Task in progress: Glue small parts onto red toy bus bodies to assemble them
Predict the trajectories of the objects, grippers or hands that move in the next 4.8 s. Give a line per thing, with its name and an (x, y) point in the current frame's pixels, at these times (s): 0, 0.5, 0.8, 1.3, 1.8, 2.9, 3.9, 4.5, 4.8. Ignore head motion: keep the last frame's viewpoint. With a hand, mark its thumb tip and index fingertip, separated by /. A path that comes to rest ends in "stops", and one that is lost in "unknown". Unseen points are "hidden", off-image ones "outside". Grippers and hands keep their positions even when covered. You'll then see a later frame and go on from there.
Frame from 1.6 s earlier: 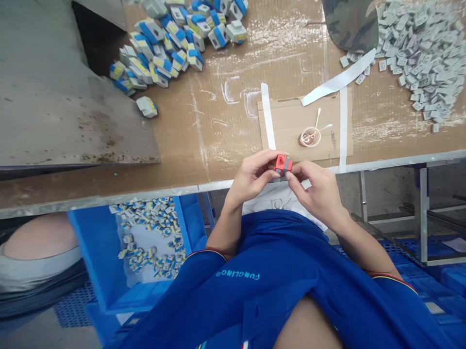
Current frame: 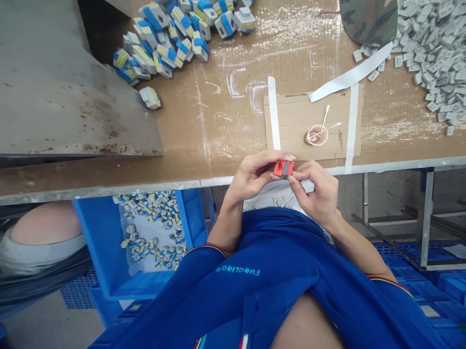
red and gray toy bus body: (283, 169) (283, 168) (284, 171) (284, 167) (283, 170) (277, 163) (281, 180) (295, 177) (295, 175)
left hand: (284, 179)/(291, 161) (283, 177)/(292, 158) (284, 179)/(296, 163) (283, 176)/(294, 158) (280, 176)/(293, 162) (275, 175)/(287, 147) (288, 194)/(293, 172) (300, 193)/(311, 165) (300, 192)/(311, 164)
right hand: (291, 177)/(292, 185) (292, 178)/(287, 181) (290, 179)/(290, 186) (291, 177)/(288, 181) (290, 179)/(290, 183) (281, 180)/(282, 171) (287, 190)/(286, 193) (299, 188)/(303, 186) (301, 185)/(304, 185)

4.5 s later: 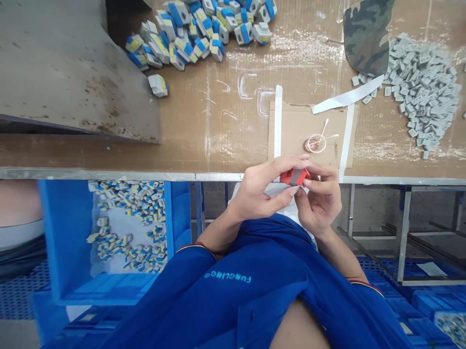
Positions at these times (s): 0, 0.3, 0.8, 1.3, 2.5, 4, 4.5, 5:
left hand: (297, 193)/(311, 166) (298, 193)/(311, 166) (300, 192)/(312, 175) (303, 191)/(314, 174) (295, 193)/(307, 172) (291, 198)/(303, 166) (298, 193)/(309, 168) (294, 183)/(303, 162)
right hand: (296, 189)/(301, 187) (298, 187)/(302, 186) (301, 188)/(304, 194) (301, 187)/(303, 192) (299, 185)/(297, 196) (294, 188)/(296, 185) (303, 185)/(305, 194) (297, 179)/(299, 186)

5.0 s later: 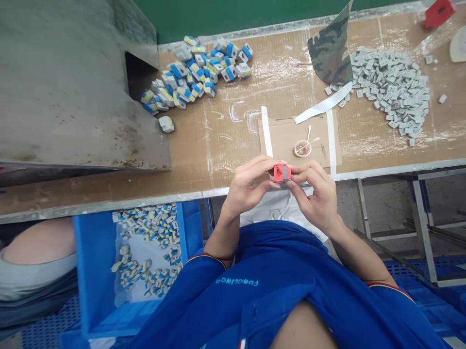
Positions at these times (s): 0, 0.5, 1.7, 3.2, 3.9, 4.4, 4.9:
left hand: (284, 185)/(289, 166) (279, 193)/(286, 167) (294, 174)/(289, 158) (292, 181)/(294, 156) (289, 177)/(294, 158) stops
right hand: (287, 182)/(289, 187) (286, 185)/(287, 187) (317, 145)/(319, 134) (294, 172)/(293, 171) (293, 176)/(296, 182) (288, 174)/(289, 178) (288, 176)/(286, 175)

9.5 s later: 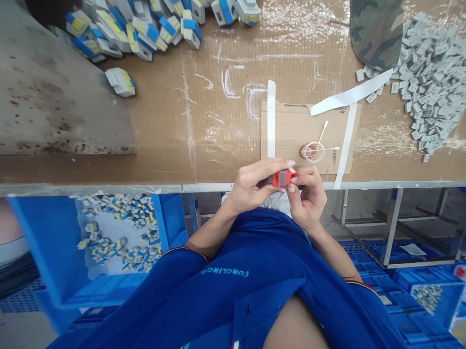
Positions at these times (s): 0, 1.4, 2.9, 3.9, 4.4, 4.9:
left hand: (289, 191)/(297, 166) (289, 195)/(299, 169) (289, 194)/(296, 173) (285, 188)/(299, 177) (281, 194)/(291, 172) (273, 193)/(285, 161)
right hand: (287, 186)/(290, 185) (290, 190)/(289, 191) (291, 188)/(295, 198) (291, 183)/(293, 195) (278, 193)/(290, 182) (274, 188)/(286, 168)

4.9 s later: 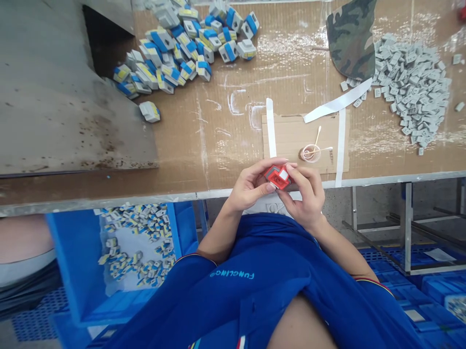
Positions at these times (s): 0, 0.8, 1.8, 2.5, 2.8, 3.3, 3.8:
red and gray toy bus body: (279, 177) (286, 174) (288, 172) (290, 175) stops
cotton swab: (320, 150) (320, 150) (326, 148) (321, 169) (310, 173) (309, 175) (308, 171)
left hand: (277, 190)/(285, 162) (291, 192)/(293, 165) (294, 183)/(295, 161) (297, 186)/(298, 165) stops
right hand: (278, 187)/(285, 166) (326, 161)/(335, 141) (327, 147)/(330, 150) (324, 169)/(327, 168) (309, 175)/(311, 173) (307, 175)/(307, 175) (304, 174)/(304, 172)

